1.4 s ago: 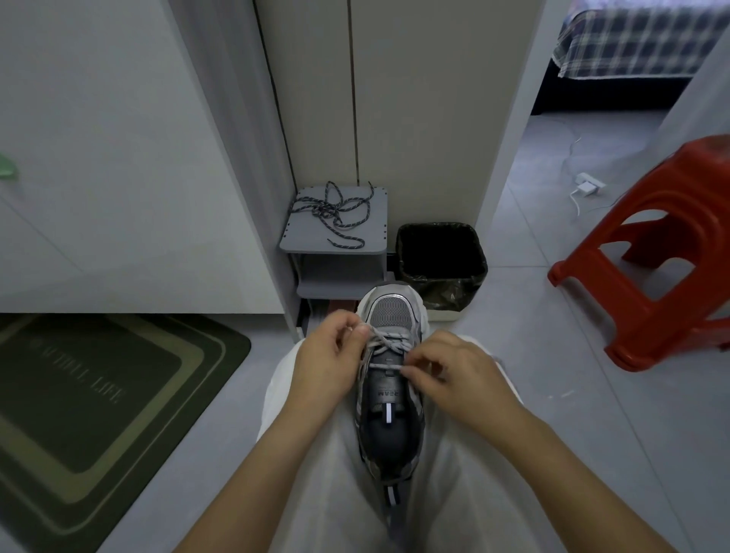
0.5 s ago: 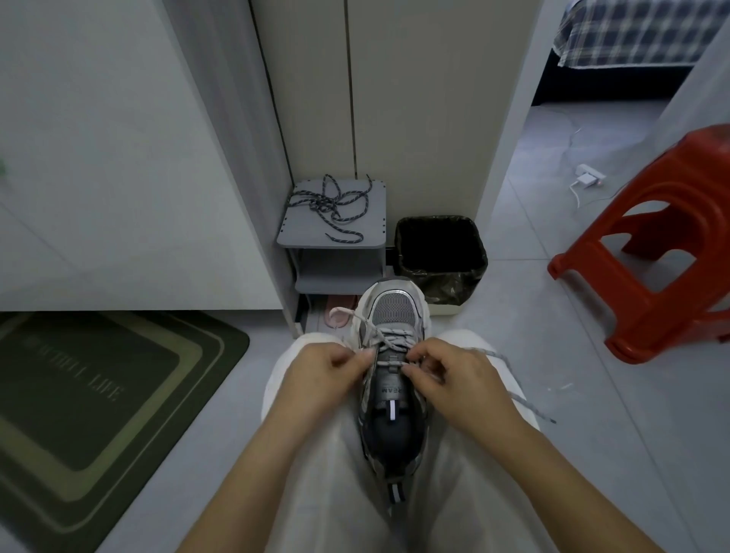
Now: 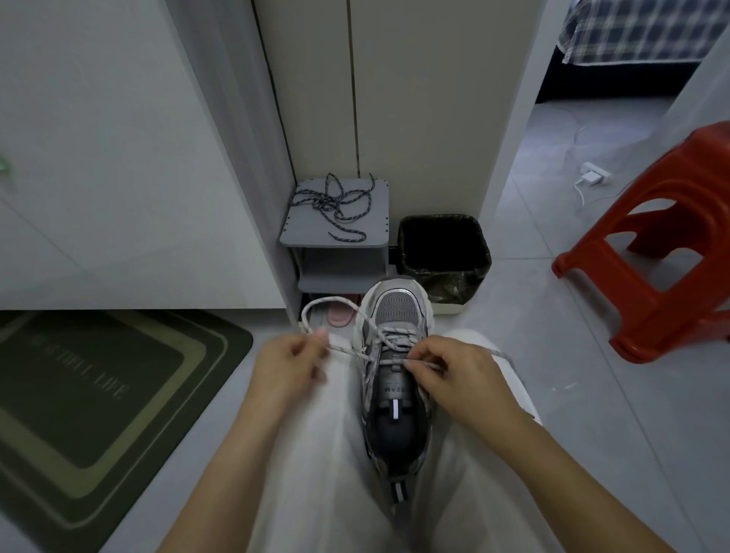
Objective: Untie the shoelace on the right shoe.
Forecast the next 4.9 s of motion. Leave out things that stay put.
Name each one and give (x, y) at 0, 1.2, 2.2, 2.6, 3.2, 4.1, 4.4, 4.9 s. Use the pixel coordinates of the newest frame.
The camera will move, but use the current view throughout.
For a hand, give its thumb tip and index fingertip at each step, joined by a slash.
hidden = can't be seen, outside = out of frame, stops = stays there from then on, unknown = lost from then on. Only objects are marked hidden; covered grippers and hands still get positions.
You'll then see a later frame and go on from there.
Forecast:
white speckled shoelace: (371, 344) (369, 350) (362, 346) (391, 342) (398, 346) (397, 343) (401, 337) (401, 335)
left hand: (324, 327)/(331, 349) (316, 314)/(320, 331) (341, 346)/(349, 357) (323, 366)/(309, 390) (386, 345)/(372, 340) (395, 389)/(375, 347) stops
right hand: (407, 362)/(408, 361) (399, 362)/(401, 365) (378, 374)/(385, 371) (435, 331)/(431, 329) (413, 344)/(419, 340) (417, 336)/(428, 344) (414, 323)/(425, 328) (418, 315)/(429, 323)

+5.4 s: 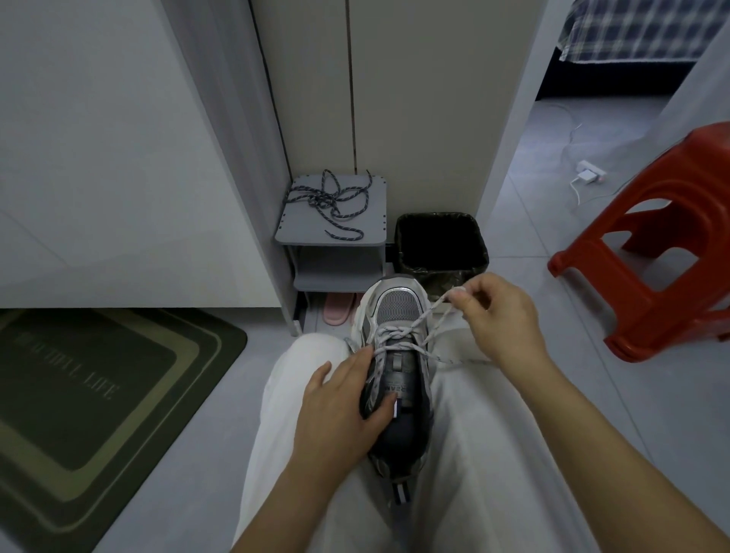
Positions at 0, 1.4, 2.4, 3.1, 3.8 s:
right hand: (448, 286)/(458, 298) (414, 346)/(426, 350) (413, 340)/(423, 342) (455, 314)/(455, 322) (443, 318)/(449, 328)

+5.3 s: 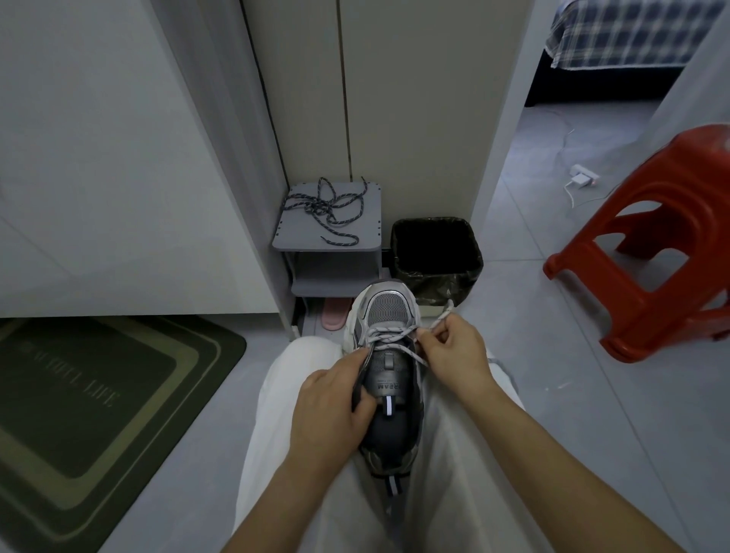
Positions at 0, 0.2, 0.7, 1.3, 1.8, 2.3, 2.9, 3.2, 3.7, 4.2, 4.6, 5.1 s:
white speckled shoelace: (401, 339) (401, 340) (397, 338) (390, 336) (387, 340) (387, 338) (378, 333) (375, 332) (369, 331) (373, 335) (377, 339) (369, 336)
left hand: (363, 390)/(367, 349) (365, 392)/(365, 351) (364, 359)/(365, 341) (371, 310)/(362, 316) (362, 327)/(350, 342) (369, 329)/(355, 343) (358, 330)/(345, 361) (353, 320)/(334, 343) (320, 299)/(309, 304) (321, 333)/(333, 326) (356, 353)/(355, 343) (320, 346)/(325, 321)
right hand: (418, 327)/(427, 337) (429, 330)/(435, 337) (412, 349)/(423, 365) (402, 348)/(407, 347) (390, 356)/(402, 348) (403, 353)/(407, 357) (398, 354)/(405, 356) (393, 349)/(399, 352) (399, 353)/(404, 354) (397, 355)/(401, 351) (389, 356)/(390, 353) (393, 355)/(395, 353)

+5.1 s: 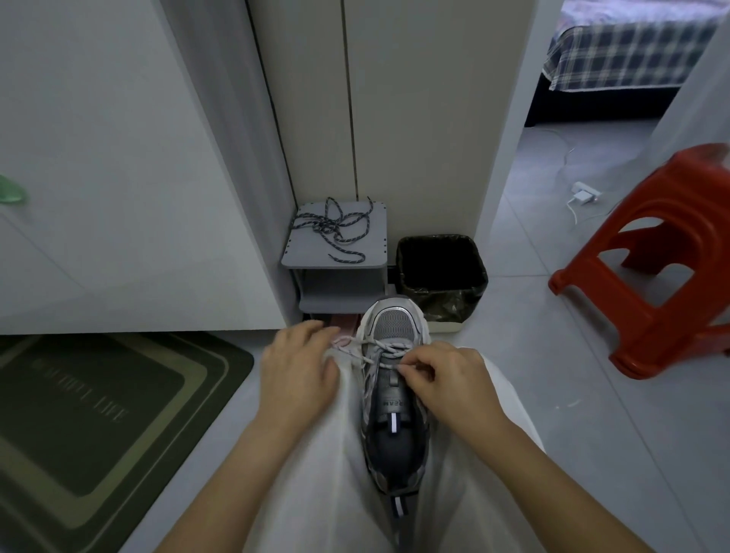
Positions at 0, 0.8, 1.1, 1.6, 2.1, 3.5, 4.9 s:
white speckled shoelace: (376, 351) (380, 352) (375, 353) (366, 352) (365, 354) (390, 347) (395, 325)
left hand: (328, 361)/(333, 336) (366, 369)/(369, 356) (362, 358)/(362, 367) (359, 358)/(360, 363) (349, 362)/(351, 369) (396, 359)/(382, 341) (391, 352)/(379, 323)
right hand: (400, 370)/(402, 368) (386, 355)/(388, 353) (395, 393)/(395, 380) (385, 380)/(388, 372) (388, 379)/(391, 373) (403, 331)/(410, 331) (405, 288)/(417, 296)

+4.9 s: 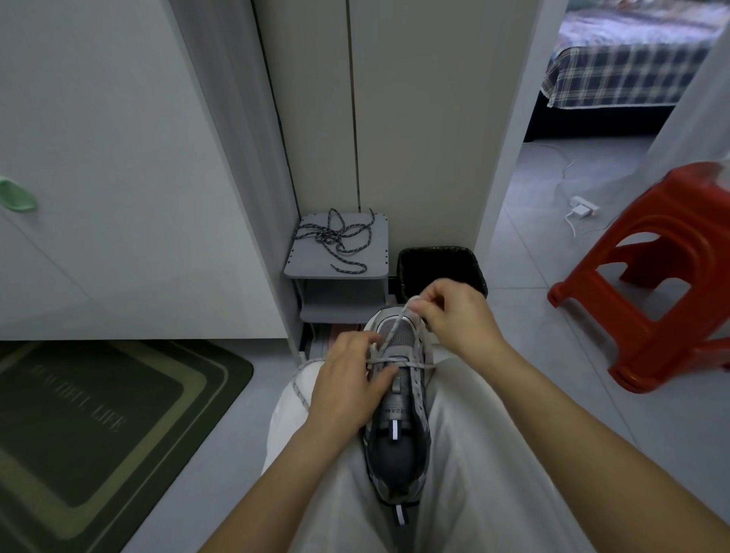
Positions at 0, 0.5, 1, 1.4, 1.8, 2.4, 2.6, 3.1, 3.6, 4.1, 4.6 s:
white speckled shoelace: (397, 335) (401, 324) (403, 308) (405, 307) (406, 311) (429, 318) (421, 339) (418, 356) (397, 361) (354, 335) (345, 339)
left hand: (393, 362)/(382, 333) (403, 320)/(405, 328) (400, 326)/(406, 328) (416, 333)/(412, 344) (410, 295)/(411, 296) (421, 341)/(420, 345) (419, 339)/(420, 337) (382, 360)/(373, 343) (375, 349)/(370, 353) (301, 275)/(311, 278) (320, 335)/(324, 338)
right hand: (408, 299)/(419, 307) (408, 318)/(415, 327) (425, 304)/(430, 309) (426, 299)/(424, 306) (408, 345)/(412, 350) (450, 284)/(451, 288) (413, 351)/(416, 350) (446, 325)/(447, 337) (416, 369)/(424, 373) (399, 355)/(404, 355) (349, 322)/(357, 331)

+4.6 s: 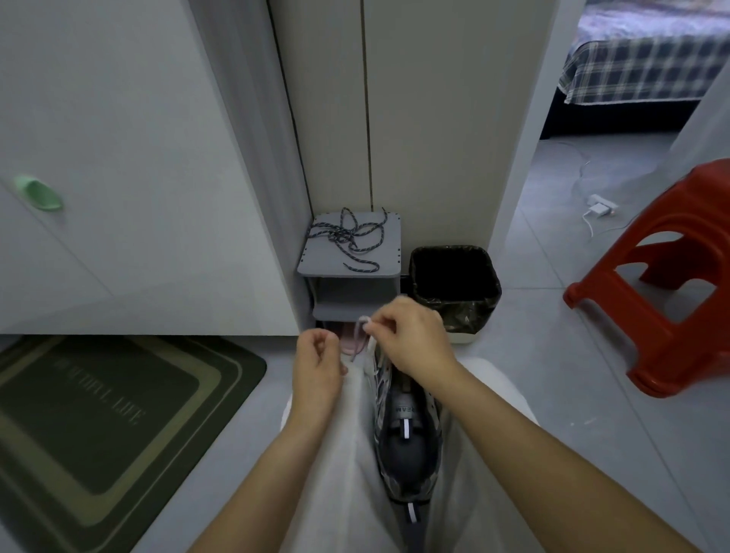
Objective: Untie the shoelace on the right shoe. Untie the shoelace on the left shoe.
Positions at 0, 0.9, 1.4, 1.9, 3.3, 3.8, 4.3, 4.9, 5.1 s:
grey and white sneaker: (405, 405) (406, 405) (406, 404) (405, 404) (395, 395) (395, 395) (395, 395) (389, 418) (384, 427)
white speckled shoelace: (358, 336) (339, 333) (362, 312) (318, 291) (427, 219) (469, 213) (450, 296) stops
left hand: (334, 332)/(337, 335) (321, 290)/(329, 289) (371, 326)/(379, 327) (308, 276)/(317, 271) (383, 161)/(389, 163) (452, 204)/(452, 199) (402, 268)/(395, 264) (371, 377)/(369, 345) (363, 394)/(360, 370)
right hand: (362, 319)/(370, 329) (383, 334)/(386, 349) (372, 282)/(367, 284) (387, 347)/(385, 337) (480, 219)/(482, 221) (501, 179)/(499, 180) (467, 296)/(471, 287) (406, 387)/(410, 333) (396, 405)/(397, 355)

